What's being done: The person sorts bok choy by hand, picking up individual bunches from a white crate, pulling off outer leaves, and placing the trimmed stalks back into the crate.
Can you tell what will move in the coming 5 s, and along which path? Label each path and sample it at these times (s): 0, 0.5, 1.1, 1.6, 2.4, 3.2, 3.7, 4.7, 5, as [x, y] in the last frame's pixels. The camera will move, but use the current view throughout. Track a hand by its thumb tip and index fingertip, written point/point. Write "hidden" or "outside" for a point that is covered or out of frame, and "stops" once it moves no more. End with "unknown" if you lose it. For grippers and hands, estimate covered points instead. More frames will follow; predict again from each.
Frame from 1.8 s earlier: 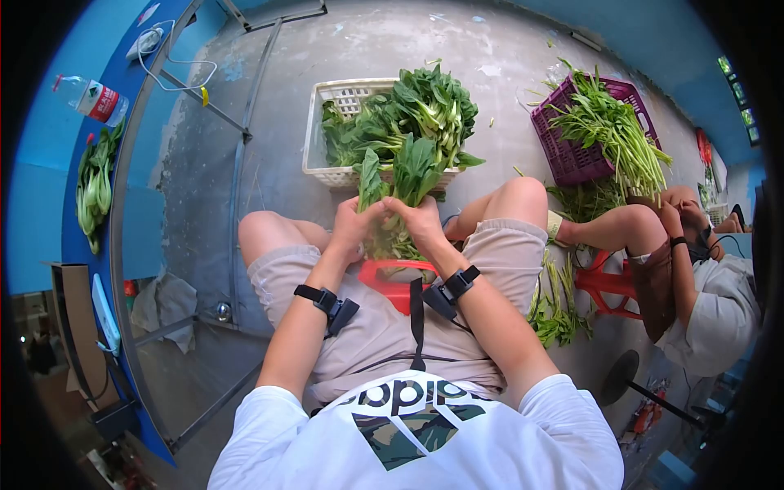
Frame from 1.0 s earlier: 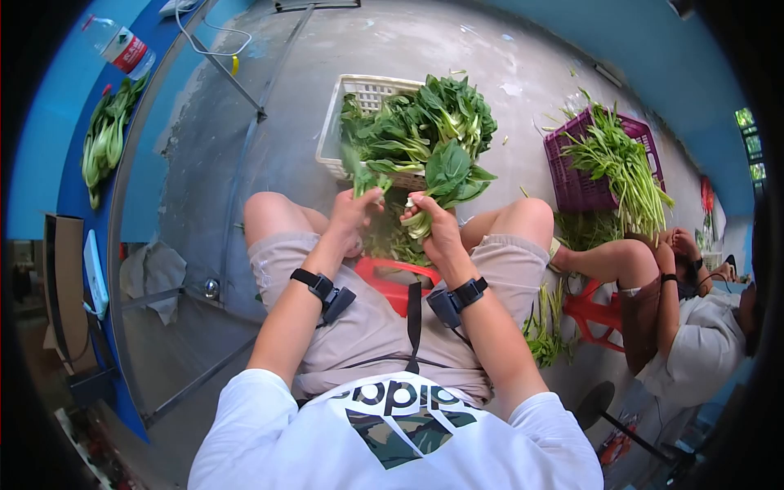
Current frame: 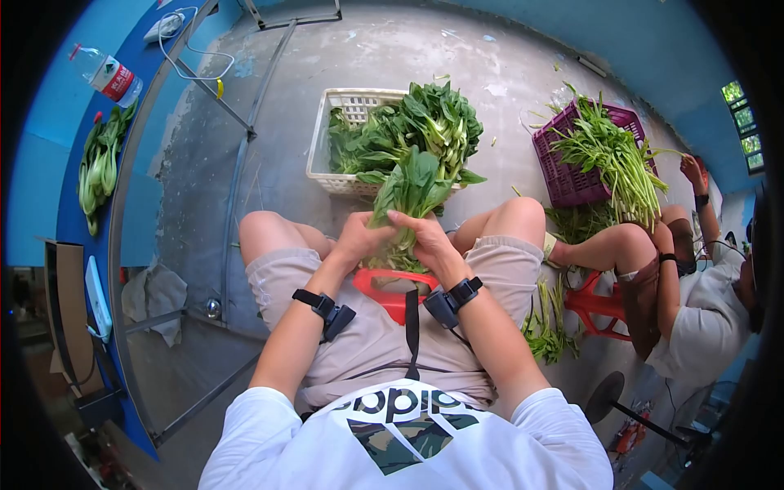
bunch of bok choy leaves: [416, 190] [429, 194] [428, 195] [432, 193] [442, 192] [456, 190] [459, 196] [433, 180] [424, 178]
small bok choy stalk: [387, 200] [394, 205] [385, 198] [384, 199] [410, 222] [411, 227] [387, 232] [386, 196] [389, 198]
left hand: [399, 228]/[392, 227] [408, 246]/[404, 212] [403, 241]/[399, 214] [403, 240]/[401, 214] [406, 248]/[403, 237] [395, 253]/[394, 242] [367, 253]/[369, 245] [383, 227]/[384, 228] [390, 222]/[389, 229]
right hand: [394, 212]/[391, 205] [413, 199]/[405, 199] [409, 202]/[408, 205] [413, 198]/[410, 198] [419, 197]/[413, 195] [431, 191]/[430, 188] [440, 189]/[439, 189] [408, 198]/[401, 196] [408, 198]/[392, 199]

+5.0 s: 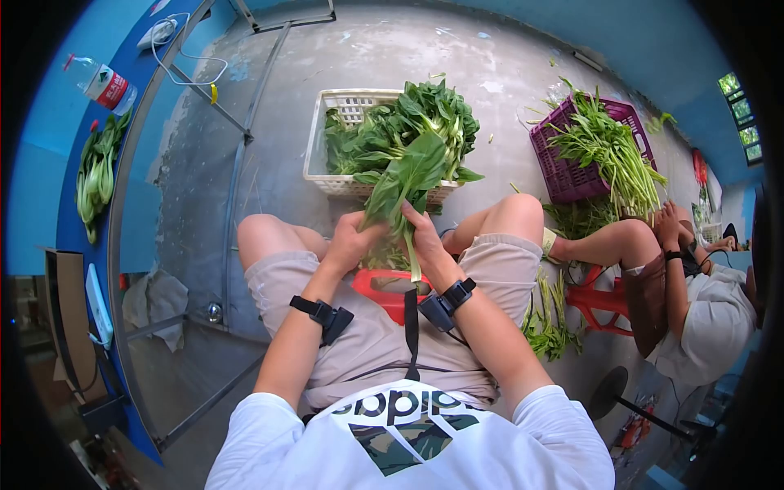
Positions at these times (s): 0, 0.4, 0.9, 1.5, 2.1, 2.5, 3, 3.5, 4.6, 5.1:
bunch of bok choy leaves: [420, 178] [417, 186] [439, 185] [429, 186] [408, 191] [418, 183] [413, 185] [408, 180] [433, 183] [421, 176]
small bok choy stalk: [385, 198] [386, 200] [419, 235] [355, 178] [408, 217] [385, 201] [351, 186] [371, 179] [348, 193] [376, 183]
left hand: [386, 223]/[385, 230] [390, 225]/[385, 232] [418, 265]/[411, 256] [361, 218]/[362, 220] [389, 239]/[388, 230] [385, 225]/[380, 222] [366, 220]/[371, 191] [391, 227]/[379, 196] [377, 212]/[371, 198] [383, 219]/[372, 197]
right hand: [404, 198]/[388, 199] [391, 208]/[386, 205] [416, 195]/[412, 198] [413, 198]/[410, 197] [396, 210]/[390, 209] [394, 210]/[392, 213] [396, 207]/[398, 209] [383, 216]/[386, 215] [397, 208]/[401, 207] [394, 209]/[398, 207]

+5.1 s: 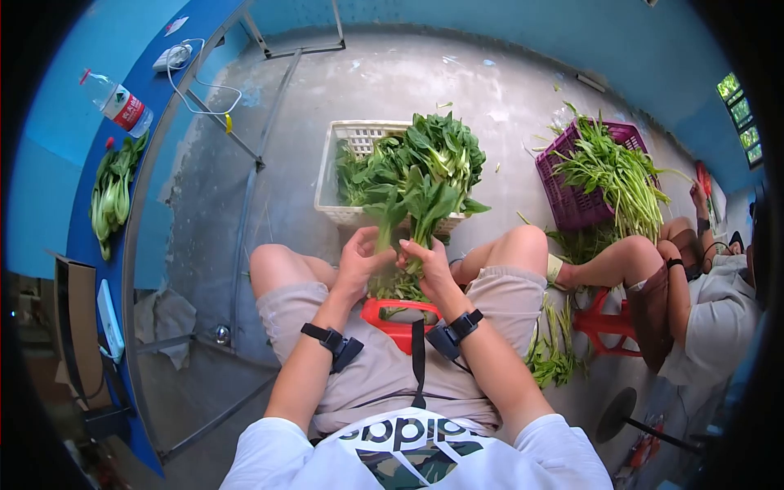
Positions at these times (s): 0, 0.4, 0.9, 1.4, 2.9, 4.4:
bunch of bok choy leaves: [429, 211] [422, 215] [429, 213] [443, 215] [438, 216] [412, 216]
small bok choy stalk: [386, 217] [394, 217] [370, 220] [361, 226] [367, 229] hidden
left hand: [392, 252]/[382, 230] [395, 254]/[391, 233] [391, 248]/[390, 239] [384, 240]/[384, 233] [386, 244]/[389, 240] [394, 257]/[395, 251]

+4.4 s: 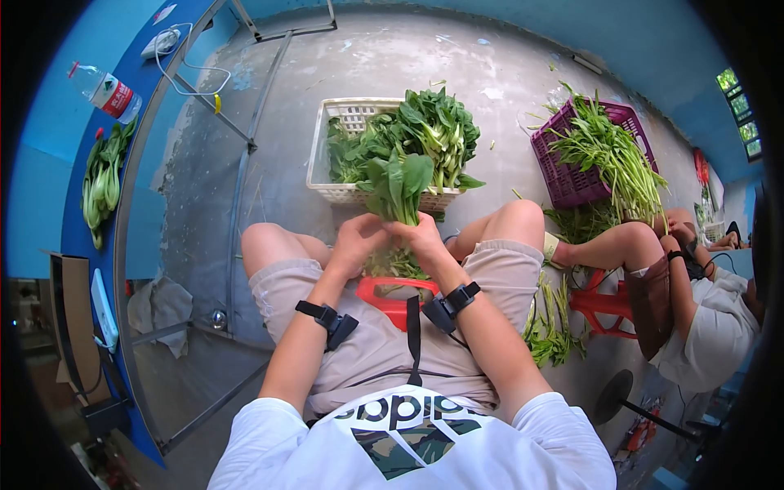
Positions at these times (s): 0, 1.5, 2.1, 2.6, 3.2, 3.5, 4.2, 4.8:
bunch of bok choy leaves: [404, 190] [406, 189] [405, 193] [427, 202] [405, 195] [404, 195] [433, 192] [431, 183]
left hand: [387, 232]/[388, 226] [385, 227]/[386, 217] [392, 236]/[391, 228] [399, 246]/[391, 239] [387, 234]/[387, 231] [388, 232]/[392, 234] [387, 230]/[386, 238] [395, 235]/[394, 241]
right hand: [387, 223]/[386, 218] [387, 220]/[387, 218] [390, 221]/[389, 225] [406, 217]/[407, 219] [393, 225]/[390, 222] [391, 223]/[389, 223] [407, 209]/[409, 211] [404, 206]/[410, 210]

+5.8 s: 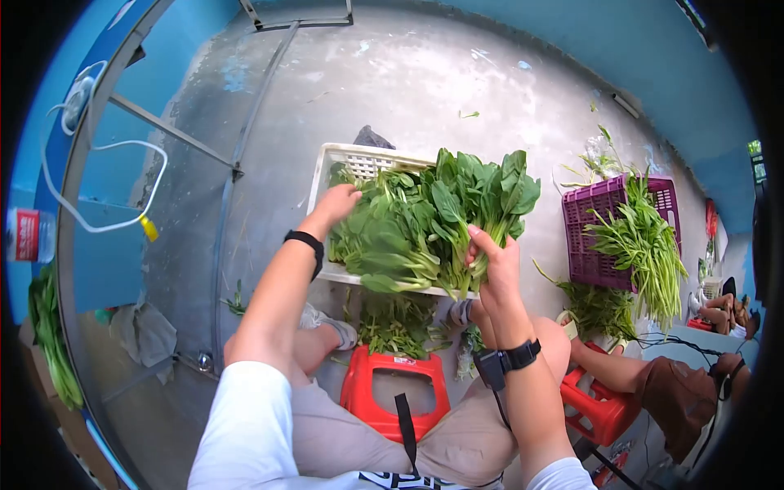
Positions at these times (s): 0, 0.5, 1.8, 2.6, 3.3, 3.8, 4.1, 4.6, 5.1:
bunch of bok choy leaves: [501, 208] [481, 209] [448, 219] [476, 214] [477, 211] [480, 214] [477, 215] [466, 214] [510, 209]
left hand: [359, 194]/[353, 190] [357, 186]/[357, 184] [361, 191]/[361, 179] [370, 188]/[361, 181] [368, 200]/[361, 191] [367, 190]/[353, 178] [372, 195]/[370, 179] [374, 196]/[373, 185] [373, 195]/[363, 180]
right hand: [471, 229]/[475, 233] [454, 230]/[456, 233] [423, 244]/[423, 250] [447, 239]/[449, 241] [449, 237]/[452, 238] [451, 239]/[454, 242] [449, 237]/[452, 240] [441, 239]/[444, 242] [484, 226]/[485, 227]

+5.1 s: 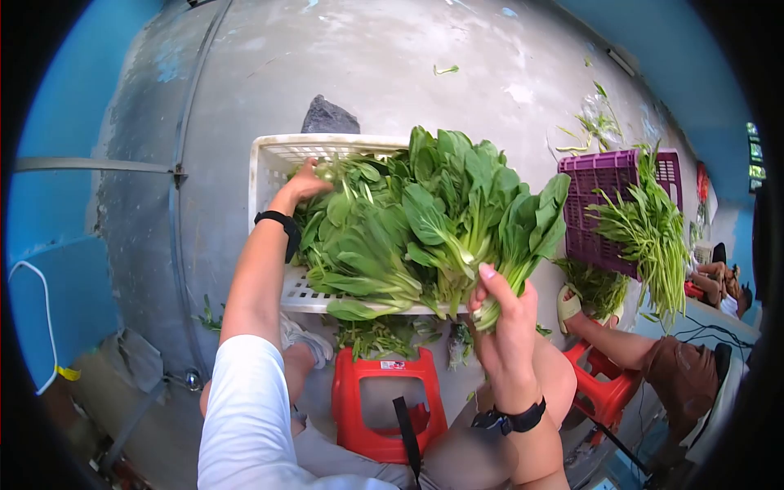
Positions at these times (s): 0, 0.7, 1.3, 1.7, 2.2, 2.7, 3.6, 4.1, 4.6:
bunch of bok choy leaves: [524, 243] [388, 253] [393, 277] hidden hidden hidden hidden hidden hidden
large bok choy head: [328, 184] [307, 179] [202, 243] outside outside outside [336, 442] [344, 438] [358, 444]
left hand: [331, 187]/[318, 166] [303, 173]/[281, 142] [173, 254]/[133, 216] outside outside outside/[408, 470] [356, 461]/[346, 439] [375, 457]/[370, 440] [391, 462]/[384, 442]
right hand: [484, 271]/[486, 268] [390, 298]/[408, 281] [400, 305]/[436, 284] outside outside outside/[412, 486] [396, 467]/[395, 447] [401, 471]/[404, 446] [407, 464]/[410, 439]

